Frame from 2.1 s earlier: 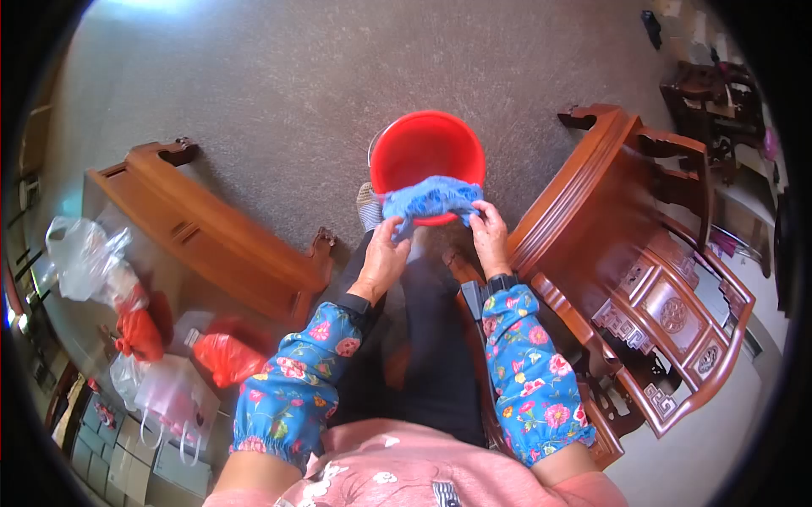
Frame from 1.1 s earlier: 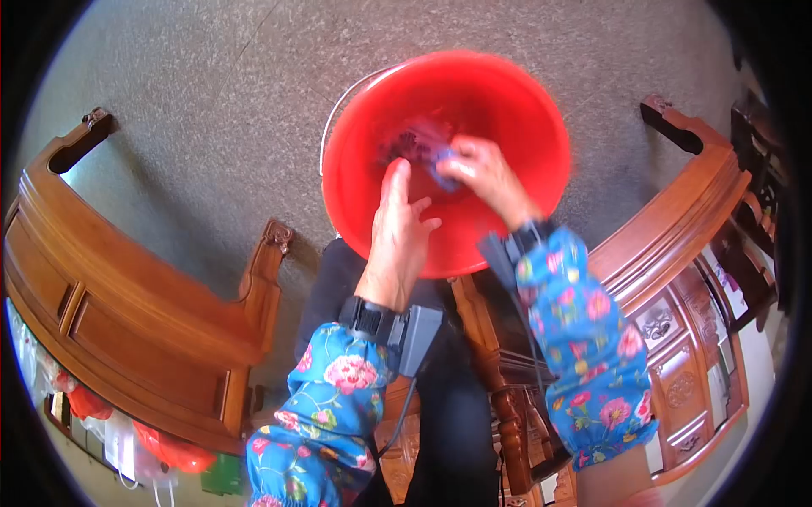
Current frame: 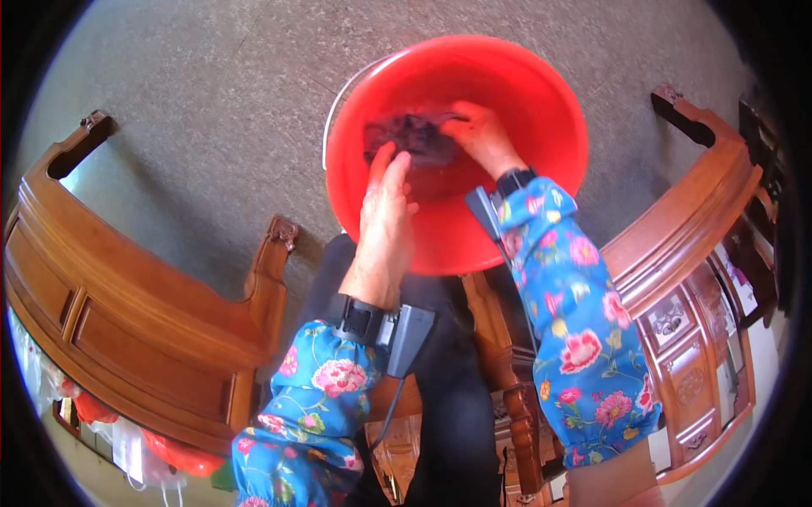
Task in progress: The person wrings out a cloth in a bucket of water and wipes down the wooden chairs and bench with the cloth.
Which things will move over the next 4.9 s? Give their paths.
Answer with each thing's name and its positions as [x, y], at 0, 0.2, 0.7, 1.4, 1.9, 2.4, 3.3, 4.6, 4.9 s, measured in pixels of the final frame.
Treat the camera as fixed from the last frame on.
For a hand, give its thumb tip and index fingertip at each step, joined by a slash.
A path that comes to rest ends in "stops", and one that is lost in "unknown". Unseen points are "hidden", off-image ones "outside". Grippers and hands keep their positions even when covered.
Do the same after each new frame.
blue cloth: [412, 138] [441, 183] [444, 168] [438, 187] [441, 186] [418, 143] [433, 147] [442, 139] [426, 139]
left hand: [404, 160]/[391, 149] [407, 140]/[407, 139] [416, 160]/[433, 161] [410, 141]/[425, 144] [408, 163]/[424, 162] [397, 150]/[390, 157] [398, 158]/[401, 159] [400, 165]/[399, 175] [415, 156]/[411, 177]
right hand: [451, 132]/[449, 126] [462, 222]/[461, 212] [445, 114]/[455, 113] [465, 217]/[455, 203] [423, 128]/[432, 132] [438, 137]/[440, 122] [468, 113]/[474, 106] [473, 110]/[484, 98] [448, 151]/[455, 144]

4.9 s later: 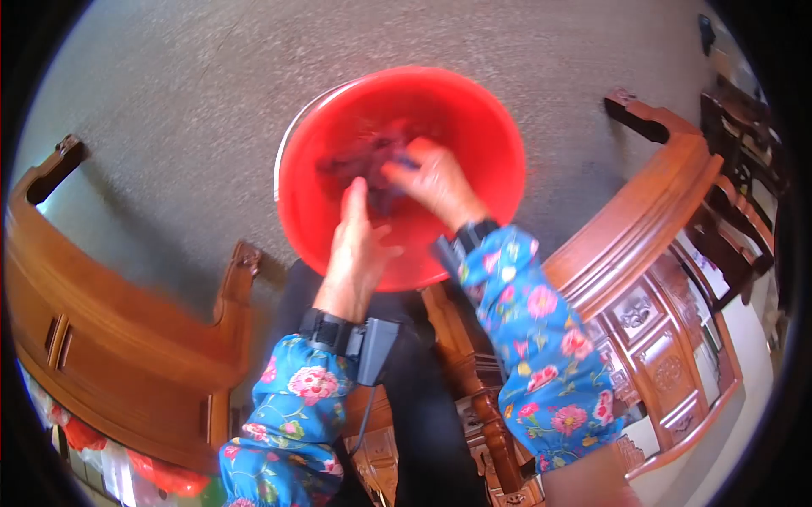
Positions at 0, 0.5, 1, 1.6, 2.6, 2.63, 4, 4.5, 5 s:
blue cloth: [372, 162] [363, 199] [362, 152] [381, 221] [356, 181] [357, 185] [371, 218] [385, 179] [421, 232]
left hand: [359, 180]/[360, 199] [343, 198]/[353, 192] [354, 186]/[336, 177] [353, 171]/[374, 177] [334, 174]/[347, 170] [330, 173]/[347, 170] [341, 188]/[370, 196] [367, 189]/[368, 189] [387, 184]/[420, 186]
right hand: [392, 172]/[399, 164] [360, 216]/[348, 204] [389, 153]/[389, 134] [392, 245]/[391, 246] [366, 199]/[371, 197] [367, 217]/[373, 212] [371, 264]/[368, 257] [394, 133]/[399, 129] [438, 286]/[440, 278]

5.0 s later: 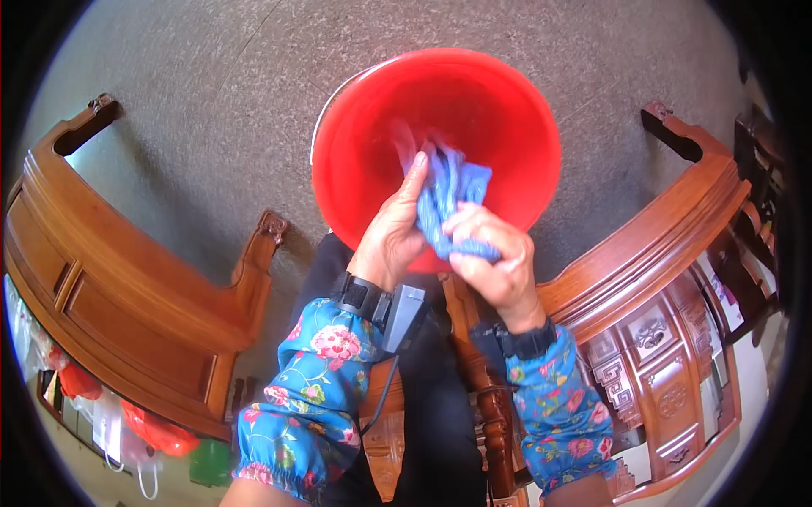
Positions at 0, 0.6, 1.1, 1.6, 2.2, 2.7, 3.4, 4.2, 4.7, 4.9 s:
blue cloth: [447, 203] [449, 216] [449, 196] [482, 194] [482, 251] [462, 188] [478, 393] hidden hidden hidden
left hand: [417, 154]/[450, 161] [417, 195]/[464, 200] [464, 212]/[476, 197] [496, 227]/[474, 207] [480, 233]/[509, 222] [483, 221]/[433, 165] [419, 386]/[433, 350] unknown
right hand: [457, 258]/[461, 249] [463, 138]/[441, 147] [429, 135]/[424, 129] [465, 170]/[468, 148] [485, 196]/[484, 180] [445, 154]/[443, 139] [574, 331]/[565, 314] unknown

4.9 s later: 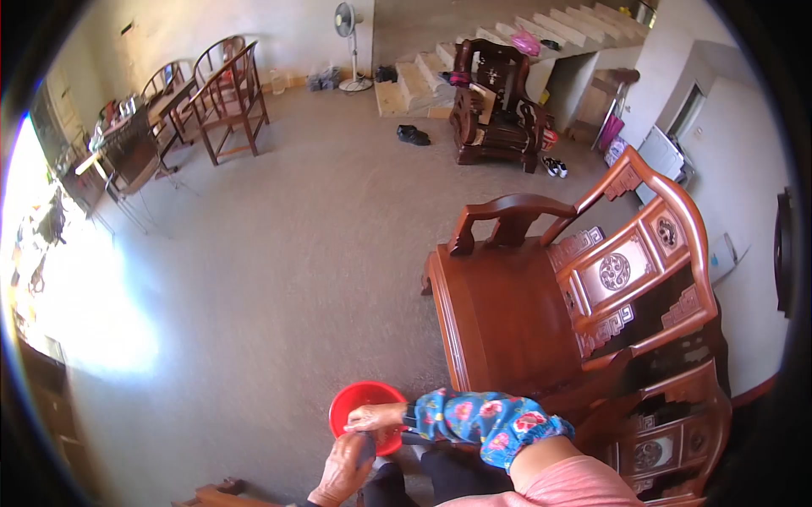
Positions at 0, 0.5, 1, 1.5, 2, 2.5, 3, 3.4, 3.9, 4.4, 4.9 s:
blue cloth: [367, 445] [438, 434] [509, 413] [584, 452] outside outside outside outside hidden outside outside
left hand: [371, 458]/[368, 440] [421, 439]/[412, 424] [504, 407]/[505, 396] [580, 451]/[586, 446] outside outside outside outside unknown
right hand: [347, 431]/[349, 431] [464, 426]/[456, 416] [555, 431]/[559, 421] [578, 474]/[576, 467] outside outside outside outside unknown

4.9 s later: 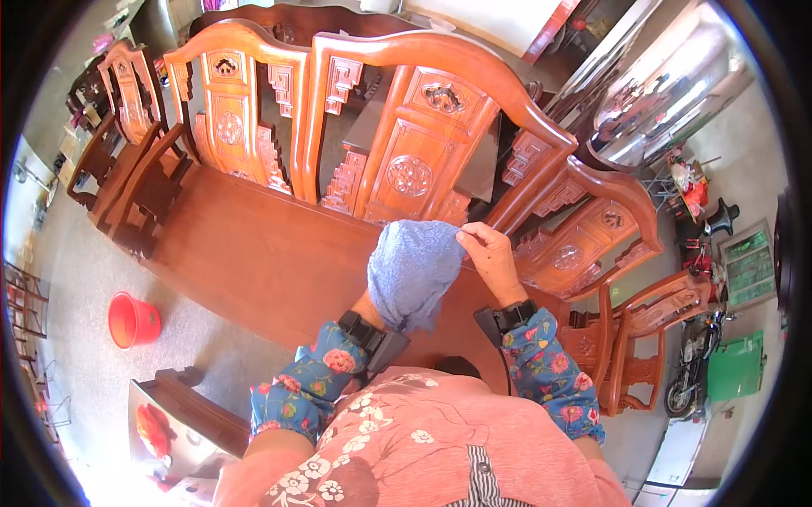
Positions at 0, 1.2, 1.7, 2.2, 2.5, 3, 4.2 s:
blue cloth: [412, 270] [381, 47] [489, 90] [397, 47] [345, 51] [451, 53] [552, 140]
left hand: [454, 261]/[452, 254] [389, 35]/[382, 35] [539, 108]/[527, 99] [407, 31]/[398, 28] [351, 36]/[345, 35] [461, 39]/[461, 29] [582, 153]/[576, 151]
right hand: [458, 237]/[458, 232] [540, 98]/[539, 108] [553, 101]/[549, 102] [553, 98]/[552, 101] [553, 98]/[553, 100] [556, 93]/[554, 94] [642, 188]/[641, 179]

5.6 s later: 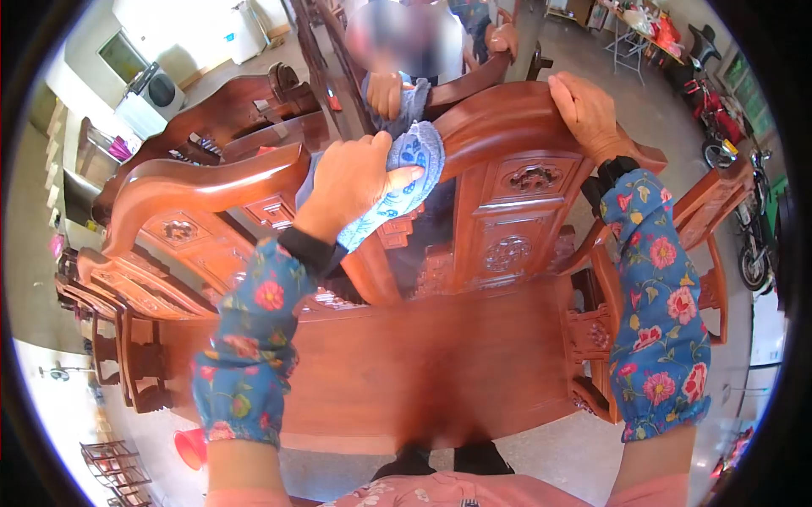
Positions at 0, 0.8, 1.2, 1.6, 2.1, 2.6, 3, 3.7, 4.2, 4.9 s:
blue cloth: [387, 184] [428, 162] [547, 129] [542, 130] [576, 161] [618, 171] [610, 163] [639, 177] [545, 133] [465, 244]
left hand: [420, 176]/[380, 157] [450, 136]/[427, 111] [584, 125]/[585, 109] [561, 125]/[548, 81] [605, 161]/[601, 124] [643, 180]/[636, 151] [611, 174]/[623, 140] [660, 181]/[659, 159] [537, 145]/[548, 91] [484, 246]/[467, 224]
right hand: [551, 85]/[554, 82] [623, 123]/[622, 111] [613, 133]/[608, 123] [626, 137]/[620, 133] [631, 121]/[618, 120] [652, 178]/[660, 158] [611, 333]/[623, 320] [611, 322]/[628, 310] stops

